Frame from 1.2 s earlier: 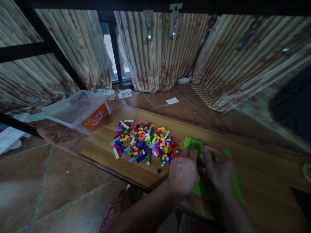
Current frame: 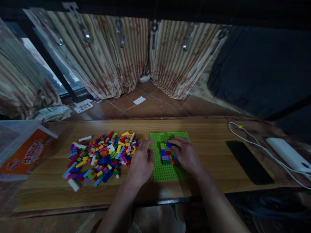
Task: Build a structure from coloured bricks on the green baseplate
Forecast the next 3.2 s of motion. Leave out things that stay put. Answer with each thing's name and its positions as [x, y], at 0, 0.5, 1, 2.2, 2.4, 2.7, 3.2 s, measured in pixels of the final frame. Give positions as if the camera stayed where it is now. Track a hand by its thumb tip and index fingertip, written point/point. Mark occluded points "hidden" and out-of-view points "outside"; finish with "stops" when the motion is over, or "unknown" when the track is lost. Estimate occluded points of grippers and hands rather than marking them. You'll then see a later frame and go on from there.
left hand: [151, 150]/[154, 140] [157, 155]/[163, 142] [156, 159]/[165, 144] [160, 158]/[164, 145] [158, 157]/[160, 142] [157, 150]/[156, 137] [160, 154]/[159, 140]
right hand: [175, 145]/[168, 143] [172, 146]/[164, 144] [172, 146]/[165, 139] [172, 147]/[167, 135] [176, 142]/[172, 133] [180, 139]/[175, 134] [171, 144]/[167, 138]

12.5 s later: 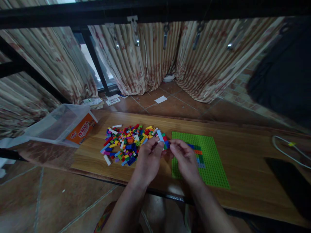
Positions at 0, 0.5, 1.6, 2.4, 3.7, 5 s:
long light blue brick: [160, 136] [164, 137] [164, 143] [165, 146] hidden hidden
long white brick: [161, 143] [163, 143] [161, 149] [154, 145] [151, 144] [149, 142]
small green brick: [165, 147] [166, 147] [164, 156] [157, 151] hidden [156, 155]
left hand: [166, 142]/[168, 144] [167, 146]/[169, 147] [166, 149]/[167, 151] [157, 147]/[158, 146] [152, 146]/[155, 146] [149, 145]/[148, 142]
right hand: [169, 146]/[168, 145] [168, 147]/[169, 154] [168, 144]/[168, 149] [163, 143]/[165, 150] [154, 144]/[153, 150] [158, 146]/[153, 142]

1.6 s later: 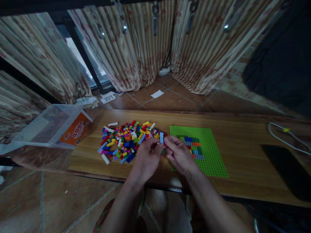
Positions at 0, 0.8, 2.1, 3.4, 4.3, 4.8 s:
long white brick: [159, 144] [151, 141] [148, 140] [146, 139] [190, 142] [188, 141]
small green brick: [162, 151] [155, 146] hidden [154, 151] stops
left hand: [164, 144]/[165, 146] [155, 143]/[155, 141] [149, 142]/[152, 142] [146, 141]/[145, 139] [176, 150]/[179, 139] [178, 153]/[183, 140]
right hand: [165, 139]/[166, 144] [161, 138]/[163, 145] [151, 140]/[151, 146] [156, 141]/[151, 138] [196, 142]/[191, 143] [193, 142]/[190, 143]

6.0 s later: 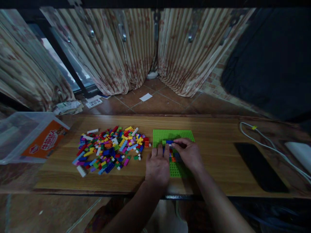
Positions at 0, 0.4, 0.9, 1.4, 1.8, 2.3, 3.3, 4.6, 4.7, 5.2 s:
small pink brick: [126, 162] [126, 162] [126, 162] [126, 162] [126, 163] [146, 146] [175, 141] stops
left hand: [162, 157]/[167, 145] [155, 155]/[159, 138] [182, 170]/[185, 169] [185, 180]/[182, 184] [176, 176]/[174, 186] [158, 166]/[164, 168] [160, 151]/[160, 145] [164, 158]/[163, 144] stops
right hand: [173, 143]/[173, 143] [192, 133]/[191, 136] [167, 139]/[168, 141] [128, 169]/[124, 168] [124, 166]/[123, 163] [147, 151]/[145, 147] [175, 145]/[173, 140] [175, 145]/[172, 141] [175, 145]/[172, 141] [178, 143]/[176, 137]

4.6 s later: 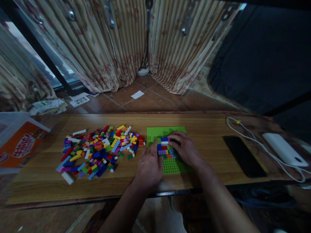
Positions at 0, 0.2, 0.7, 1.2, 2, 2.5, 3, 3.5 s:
left hand: [160, 156]/[158, 142] [160, 156]/[158, 142] [159, 156]/[157, 141] [157, 155]/[157, 140] [159, 156]/[166, 148] [157, 177]/[167, 175] unknown
right hand: [170, 142]/[167, 139] [170, 142]/[167, 139] [172, 140]/[171, 134] [170, 138]/[167, 137] [165, 144]/[164, 144] [105, 181]/[95, 177] [129, 155]/[127, 154] [120, 164]/[115, 159]

